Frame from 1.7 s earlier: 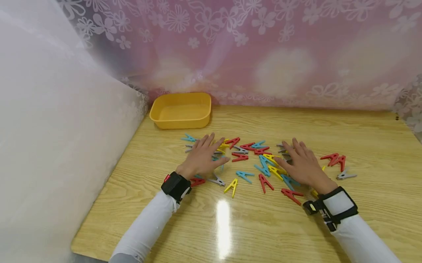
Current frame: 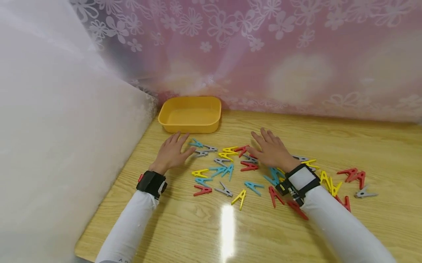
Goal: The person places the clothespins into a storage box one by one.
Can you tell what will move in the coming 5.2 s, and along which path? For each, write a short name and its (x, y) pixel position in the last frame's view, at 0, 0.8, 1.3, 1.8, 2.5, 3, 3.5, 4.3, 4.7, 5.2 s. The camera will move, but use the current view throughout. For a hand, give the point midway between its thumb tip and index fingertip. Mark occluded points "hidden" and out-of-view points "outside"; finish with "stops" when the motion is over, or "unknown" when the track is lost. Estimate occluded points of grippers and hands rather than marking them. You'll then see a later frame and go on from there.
yellow plastic storage box: (190, 114) (190, 114) (194, 114) (199, 114) (228, 116) (245, 117) (259, 119) stops
left hand: (194, 141) (177, 131) unknown

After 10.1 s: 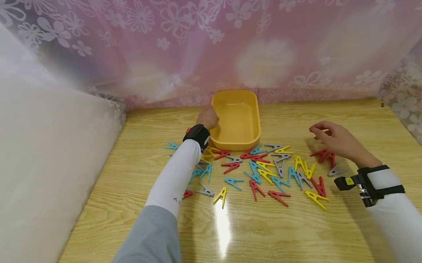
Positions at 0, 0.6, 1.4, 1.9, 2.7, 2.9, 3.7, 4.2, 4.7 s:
red clothespin: (320, 154) (320, 154) (320, 154) (298, 128) (242, 119) (238, 127) stops
right hand: (313, 130) (319, 154) (315, 157) (295, 130) (241, 122) (240, 124) (283, 126) (325, 145) (341, 162)

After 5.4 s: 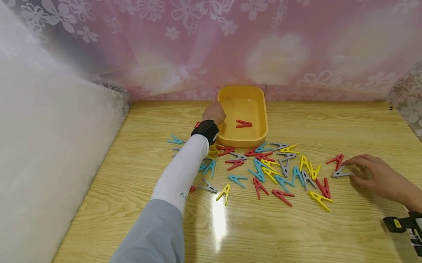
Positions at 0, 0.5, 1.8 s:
gray clothespin: (341, 173) (342, 169) (242, 130)
right hand: (348, 172) (350, 171) (256, 123)

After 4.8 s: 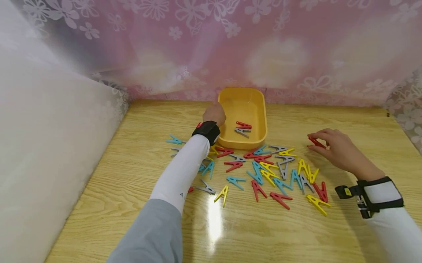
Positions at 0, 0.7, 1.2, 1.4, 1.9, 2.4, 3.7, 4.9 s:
red clothespin: (316, 142) (256, 120) (250, 135) stops
yellow clothespin: (288, 153) (288, 153) (288, 153) (288, 153) (288, 153) (288, 153) (290, 136) (232, 137)
right hand: (311, 144) (251, 121) (254, 127) (263, 125) (292, 131) (298, 147) (297, 138) (264, 125)

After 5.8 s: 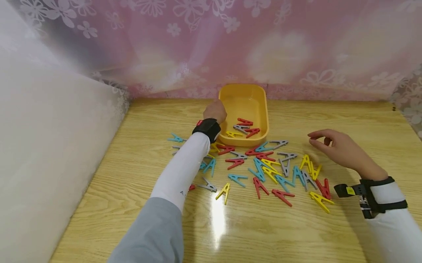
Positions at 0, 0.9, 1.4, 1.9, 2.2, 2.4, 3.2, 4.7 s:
yellow clothespin: (315, 172) (315, 172) (315, 171) (317, 172) (316, 172) (315, 172) (315, 171) (228, 129)
right hand: (311, 140) (318, 163) (316, 163) (321, 159) (322, 160) (320, 159) (317, 163) (252, 114)

